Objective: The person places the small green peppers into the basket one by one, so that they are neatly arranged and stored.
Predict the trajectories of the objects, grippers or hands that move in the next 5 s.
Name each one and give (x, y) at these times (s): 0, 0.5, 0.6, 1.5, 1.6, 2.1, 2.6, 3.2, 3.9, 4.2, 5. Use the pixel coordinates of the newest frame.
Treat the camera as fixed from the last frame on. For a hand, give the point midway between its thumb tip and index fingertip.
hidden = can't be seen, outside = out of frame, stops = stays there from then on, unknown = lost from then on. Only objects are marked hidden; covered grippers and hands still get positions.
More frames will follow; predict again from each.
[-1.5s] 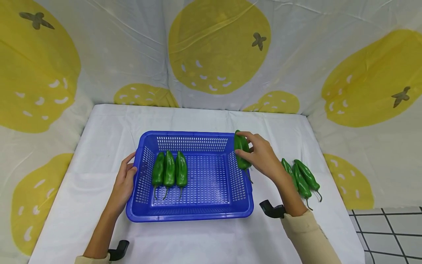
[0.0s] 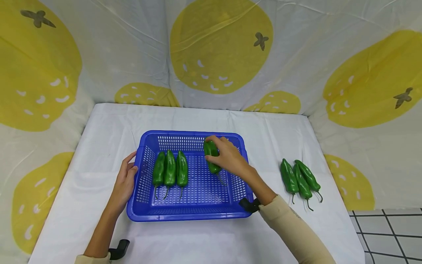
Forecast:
green pepper: (212, 156) (206, 158) (205, 158) (194, 167) stops
right hand: (209, 150) (202, 151) (201, 151) (192, 160) (191, 161) (193, 158) (202, 152) (233, 143) (289, 158) (291, 164) (293, 170)

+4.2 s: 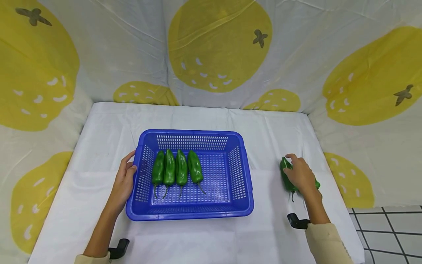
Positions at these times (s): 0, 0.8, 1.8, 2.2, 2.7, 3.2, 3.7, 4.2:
green pepper: (287, 175) (287, 176) (274, 162) (264, 155) (248, 150) (230, 147) (216, 154) (209, 158)
right hand: (291, 163) (293, 168) (281, 154) (271, 147) (253, 141) (235, 139) (219, 145) (211, 150)

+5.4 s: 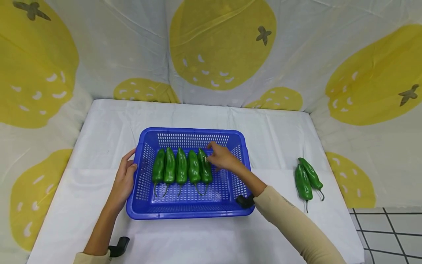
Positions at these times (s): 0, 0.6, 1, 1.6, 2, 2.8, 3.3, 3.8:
right hand: (211, 154) (235, 140) (273, 147) (311, 171) (313, 176) (311, 178) (310, 175) (307, 170)

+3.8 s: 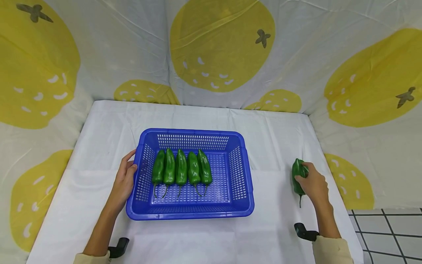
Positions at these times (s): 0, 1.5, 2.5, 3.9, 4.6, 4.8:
green pepper: (298, 177) (269, 151) (237, 145) (216, 161) (215, 167) (216, 167)
right hand: (306, 171) (275, 143) (240, 136) (217, 155) (219, 157) (222, 155)

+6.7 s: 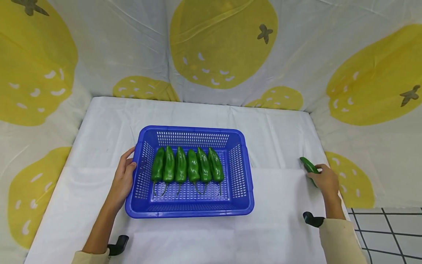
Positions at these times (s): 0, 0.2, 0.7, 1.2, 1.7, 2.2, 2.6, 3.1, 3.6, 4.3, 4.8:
green pepper: (311, 169) (311, 170) (311, 169) (307, 161) (300, 153) (287, 144) (267, 141) (242, 142) (226, 152) (220, 159) (225, 164)
right hand: (320, 172) (320, 172) (320, 171) (315, 161) (306, 150) (294, 139) (274, 135) (247, 136) (229, 146) (224, 151) (227, 149)

